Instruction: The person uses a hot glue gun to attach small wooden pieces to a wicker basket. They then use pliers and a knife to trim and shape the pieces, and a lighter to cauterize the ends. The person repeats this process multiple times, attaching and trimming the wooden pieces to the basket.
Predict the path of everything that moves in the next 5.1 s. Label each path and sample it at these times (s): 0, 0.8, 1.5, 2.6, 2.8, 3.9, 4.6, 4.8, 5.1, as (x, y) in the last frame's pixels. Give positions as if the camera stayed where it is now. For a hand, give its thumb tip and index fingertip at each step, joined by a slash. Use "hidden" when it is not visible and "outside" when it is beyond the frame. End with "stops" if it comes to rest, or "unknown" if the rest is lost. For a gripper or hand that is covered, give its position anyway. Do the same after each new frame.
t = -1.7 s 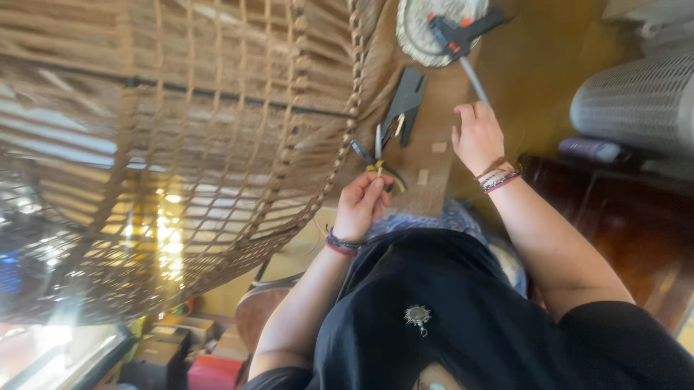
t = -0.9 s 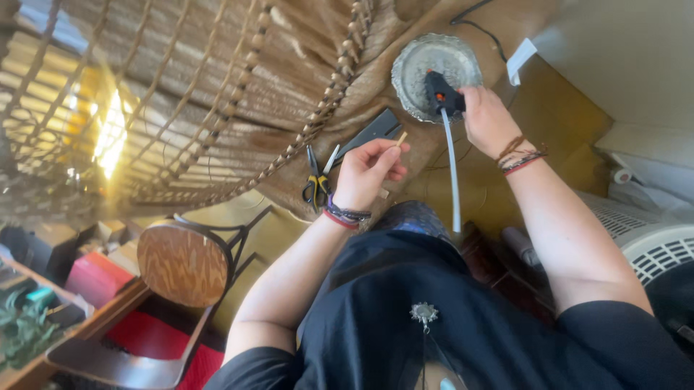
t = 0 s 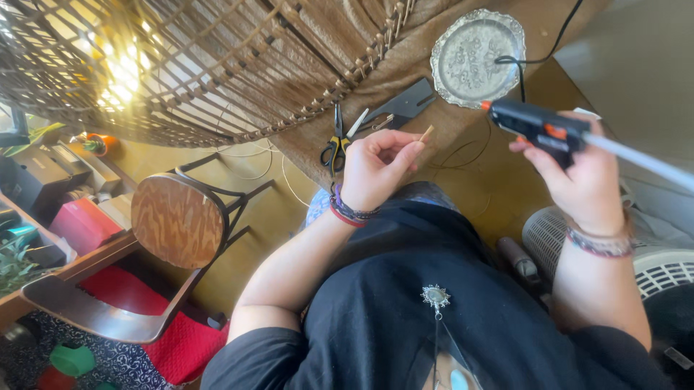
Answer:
black hot glue gun with orange nozzle: (539, 128) (516, 197) (519, 196) (516, 190) (513, 189) (515, 181) (481, 174) (467, 156) (450, 166)
long translucent glue stick: (642, 160) (587, 252) (578, 242) (573, 234) (572, 232) (599, 229) (591, 235) (581, 262) (576, 253)
long tan wicker strand: (425, 135) (436, 170) (440, 171) (436, 165) (436, 165) (431, 161) (436, 180) (403, 188) (355, 199)
left hand: (420, 145)/(422, 143) (428, 183)/(433, 175) (430, 182)/(436, 174) (427, 176)/(432, 170) (427, 177)/(431, 171) (422, 172)/(428, 168) (474, 209)/(468, 176) (461, 191)/(456, 168) (465, 202)/(451, 180)
right hand: (528, 146)/(533, 132) (509, 218)/(537, 194) (511, 216)/(538, 193) (505, 211)/(526, 182) (504, 210)/(526, 185) (507, 205)/(521, 171) (485, 198)/(496, 146) (483, 203)/(513, 150) (515, 195)/(531, 193)

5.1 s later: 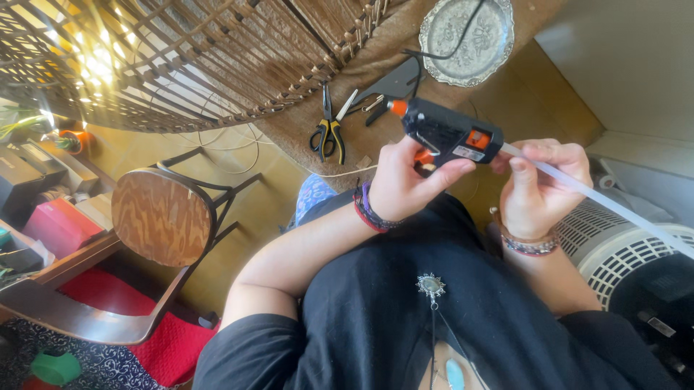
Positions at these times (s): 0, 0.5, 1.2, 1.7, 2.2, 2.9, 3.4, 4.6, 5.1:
black hot glue gun with orange nozzle: (450, 132) (451, 151) (428, 128) (399, 151) (412, 162) (421, 149) (419, 155) (423, 156) (425, 164)
long translucent glue stick: (596, 196) (592, 176) (576, 196) (540, 183) (491, 227) (564, 179) (550, 210) (451, 185) (489, 228)
long tan wicker strand: (352, 172) (353, 173) (338, 179) hidden hidden hidden hidden hidden hidden
left hand: (466, 169)/(451, 148) (470, 183)/(470, 162) (450, 158)/(436, 156) (425, 172)/(421, 177) (436, 186)/(440, 173) (444, 173)/(441, 178) (437, 184)/(442, 169) (443, 181)/(431, 190) (445, 190)/(451, 177)
right hand: (518, 159)/(533, 157) (530, 155)/(519, 157) (480, 152)/(490, 146) (456, 163)/(451, 159) (457, 165)/(461, 188) (464, 160)/(469, 160) (459, 170)/(461, 163) (457, 174)/(453, 185) (463, 181)/(442, 195)

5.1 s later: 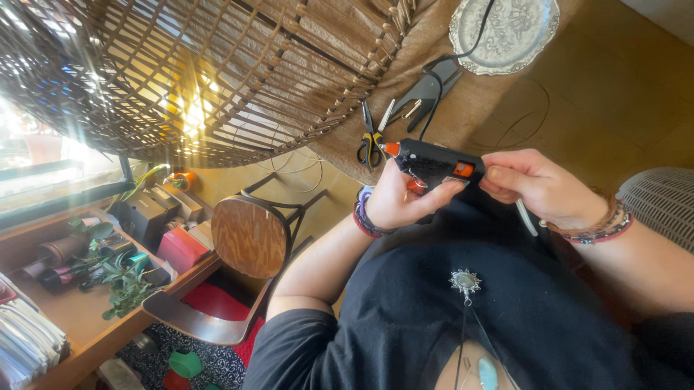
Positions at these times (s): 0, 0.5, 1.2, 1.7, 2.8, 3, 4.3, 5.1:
black hot glue gun with orange nozzle: (438, 163) (457, 124) (576, 98) (531, 126) (530, 127) (528, 133) (542, 127) (533, 136)
long translucent glue stick: (526, 218) (554, 132) outside (651, 110) (654, 129) (656, 141) (664, 149) (655, 154)
long tan wicker strand: hidden hidden (454, 120) (445, 124) (446, 123) (445, 124) (452, 130) (439, 124)
left hand: (461, 185)/(466, 172) (478, 150)/(474, 141) (449, 134)/(484, 132) (441, 143)/(467, 139) (442, 139)/(472, 138) (442, 139)/(469, 141) (445, 144)/(476, 149) (434, 138)/(432, 143)
right hand: (489, 174)/(472, 189) (493, 177)/(501, 155) (576, 111)/(599, 83) (530, 143)/(570, 107) (528, 147)/(575, 112) (528, 150)/(573, 118) (538, 145)/(585, 113) (527, 157)/(576, 128)

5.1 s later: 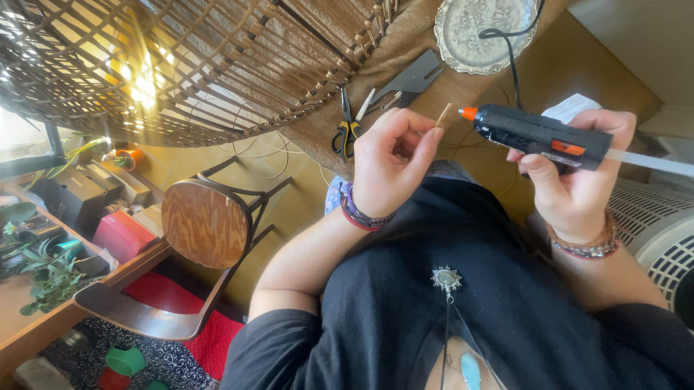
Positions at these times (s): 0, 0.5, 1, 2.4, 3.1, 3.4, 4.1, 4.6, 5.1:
black hot glue gun with orange nozzle: (540, 136) (534, 135) (530, 137) (527, 133) (458, 48) (461, 55) (461, 55) (461, 55) hidden
long translucent glue stick: (651, 163) (649, 154) (644, 159) (639, 159) (422, 126) (424, 132) stops
long tan wicker strand: (444, 116) (442, 117) (443, 117) (441, 110) (401, 94) (357, 117) (140, 189) (87, 157) (67, 137)
left hand: (437, 131)/(433, 136) (438, 132)/(434, 139) (438, 132)/(433, 141) (433, 125)/(436, 126) (401, 108)/(404, 108) (358, 129)/(362, 129) (119, 208)/(128, 203) (47, 160)/(60, 149) (30, 132)/(49, 126)
right hand: (528, 157)/(576, 132) (522, 154)/(566, 131) (516, 161)/(562, 135) (519, 155)/(559, 120) (468, 71)/(461, 45) (425, 97)/(424, 85) (166, 206)/(163, 205) (91, 170)/(99, 168) (91, 145)/(98, 145)

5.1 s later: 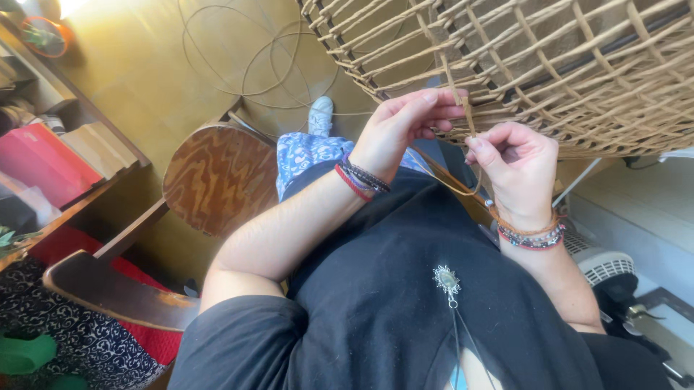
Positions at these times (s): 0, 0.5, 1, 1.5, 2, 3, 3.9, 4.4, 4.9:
long tan wicker strand: (470, 119) (463, 119) (464, 119) (465, 121) (465, 119) (461, 121) (429, 116) (426, 111) (419, 100)
left hand: (436, 94)/(460, 95) (436, 94)/(462, 96) (456, 115)/(462, 103) (455, 110)/(459, 109) (456, 107)/(460, 108) (453, 114)/(454, 114) (433, 109)/(429, 115) (419, 115)/(430, 110) (415, 103)/(409, 110)
right hand: (474, 136)/(478, 138) (466, 139)/(479, 142) (465, 136)/(477, 144) (468, 138)/(480, 145) (467, 136)/(476, 139) (493, 136)/(470, 112) (435, 91)/(437, 99) (434, 92)/(438, 98) (427, 90)/(434, 100)

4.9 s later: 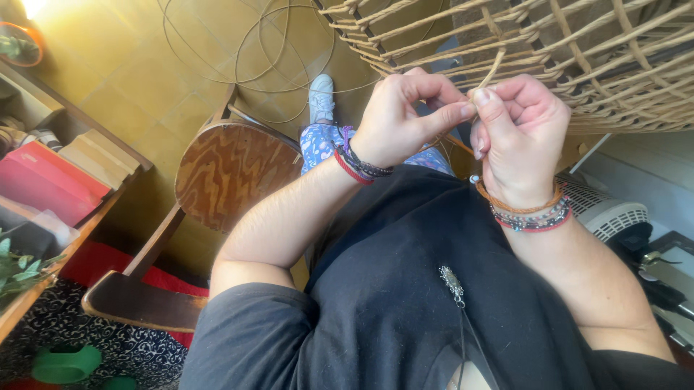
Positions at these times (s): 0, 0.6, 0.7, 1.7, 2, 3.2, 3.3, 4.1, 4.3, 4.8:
long tan wicker strand: (471, 103) (467, 107) (462, 108) hidden hidden hidden hidden (489, 102) (494, 94) (491, 90)
yellow and black pliers: hidden (558, 140) (558, 140) (558, 140) (549, 124) (628, 213) (598, 215) (481, 189) (499, 154) (466, 138)
left hand: (472, 110)/(460, 115) (466, 120)/(444, 121) (454, 108)/(432, 117) (577, 157)/(578, 157) (542, 133)/(547, 113) (668, 233)/(654, 220) (644, 245)/(618, 206) (486, 114)/(488, 111) (490, 103)/(488, 118) (485, 97)/(479, 112)
right hand: (479, 90)/(486, 100) (477, 91)/(483, 105) (476, 93)/(481, 104) (600, 209)/(596, 204) (617, 215)/(612, 212) (600, 219)/(598, 207) (571, 226)/(564, 190) (479, 225)/(470, 218) (504, 179)/(484, 166) (486, 174)/(478, 121)

